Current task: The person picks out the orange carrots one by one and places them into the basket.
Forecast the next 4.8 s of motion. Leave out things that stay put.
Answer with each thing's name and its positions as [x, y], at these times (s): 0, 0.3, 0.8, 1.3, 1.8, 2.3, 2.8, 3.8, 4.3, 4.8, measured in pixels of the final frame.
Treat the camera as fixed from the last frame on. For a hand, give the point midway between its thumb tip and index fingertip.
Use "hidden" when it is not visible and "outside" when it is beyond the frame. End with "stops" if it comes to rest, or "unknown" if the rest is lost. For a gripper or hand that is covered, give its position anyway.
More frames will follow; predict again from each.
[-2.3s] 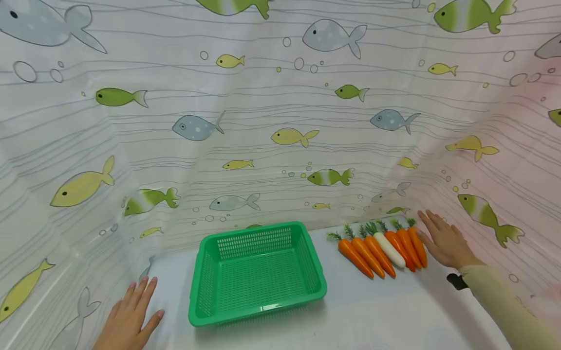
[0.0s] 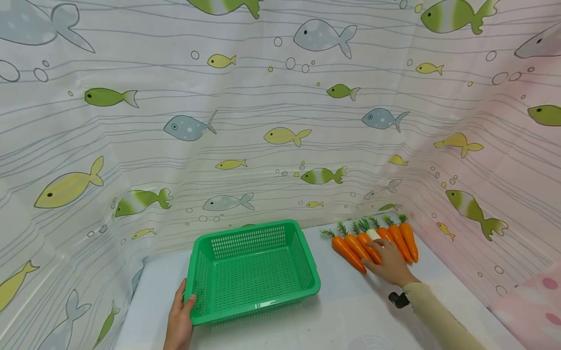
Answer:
green plastic basket: [252, 271] [252, 271] [253, 271] [253, 271] [258, 269] [260, 269] [261, 269] [264, 269] stops
orange carrot: [346, 252] [346, 252] [346, 252] [346, 252] [346, 252] [342, 252] [342, 252] [341, 239] [334, 225] [317, 221]
right hand: [360, 254] [357, 259] [351, 258] [343, 256] [342, 255] [339, 255] [336, 250] [336, 235] [330, 219] [314, 216]

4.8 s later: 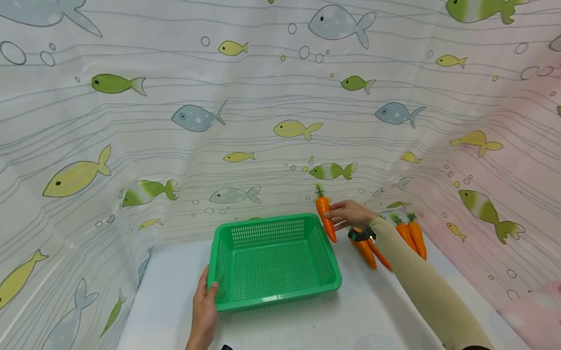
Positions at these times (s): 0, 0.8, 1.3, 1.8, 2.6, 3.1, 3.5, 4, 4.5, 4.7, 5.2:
orange carrot: [326, 218] [298, 226] [282, 236] [266, 246] [253, 268] [247, 270] [242, 272] stops
right hand: [322, 213] [293, 219] unknown

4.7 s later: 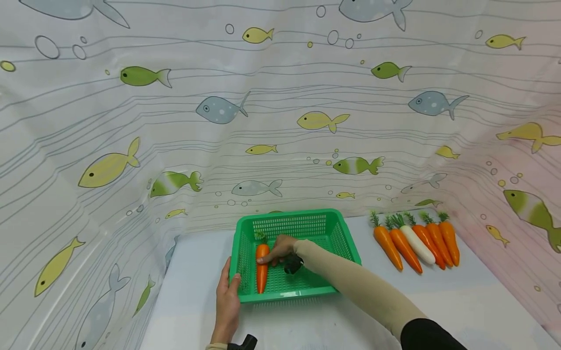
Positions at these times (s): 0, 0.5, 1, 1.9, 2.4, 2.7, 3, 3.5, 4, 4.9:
orange carrot: [387, 247] [387, 247] [387, 247] [387, 247] [392, 245] [390, 246] [387, 247] [388, 247] [390, 247] [389, 227]
right hand: [261, 265] [275, 243] [328, 203] [382, 230] [382, 234] [376, 237] [375, 237] [375, 238] [374, 240] [371, 214]

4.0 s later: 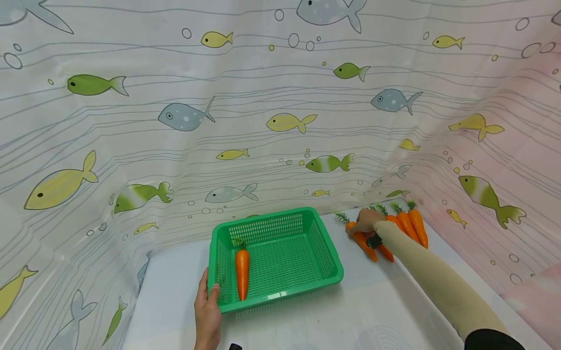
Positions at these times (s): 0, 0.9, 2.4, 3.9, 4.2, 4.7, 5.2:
orange carrot: [361, 240] [358, 221] [302, 217] [264, 262] [260, 266] stops
right hand: [350, 234] [345, 210] [289, 207] [257, 253] [253, 256] [252, 259] [251, 260]

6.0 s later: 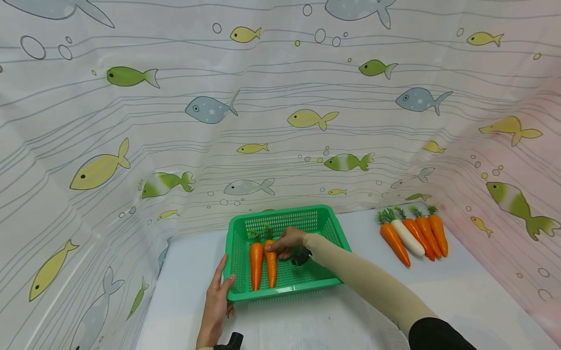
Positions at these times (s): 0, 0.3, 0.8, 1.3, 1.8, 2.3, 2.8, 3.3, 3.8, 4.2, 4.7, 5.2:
right hand: [266, 252] [267, 253] [269, 253] [279, 240] [313, 211] [360, 207] [383, 227] [383, 235] stops

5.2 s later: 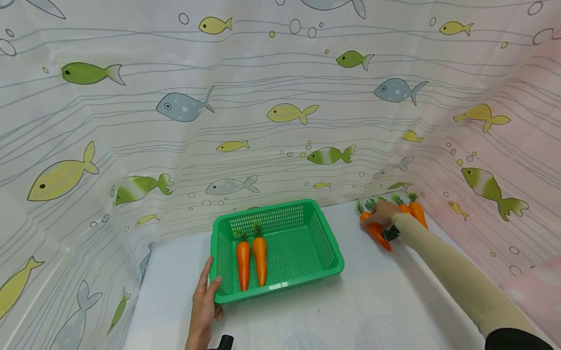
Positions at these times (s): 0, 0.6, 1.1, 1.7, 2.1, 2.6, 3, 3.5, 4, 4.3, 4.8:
orange carrot: [374, 230] [352, 220] [325, 210] [302, 213] [281, 223] [271, 242] [269, 249] [269, 253] stops
right hand: [364, 225] [342, 213] [318, 203] [294, 202] [276, 214] [267, 234] [267, 242] [266, 246] stops

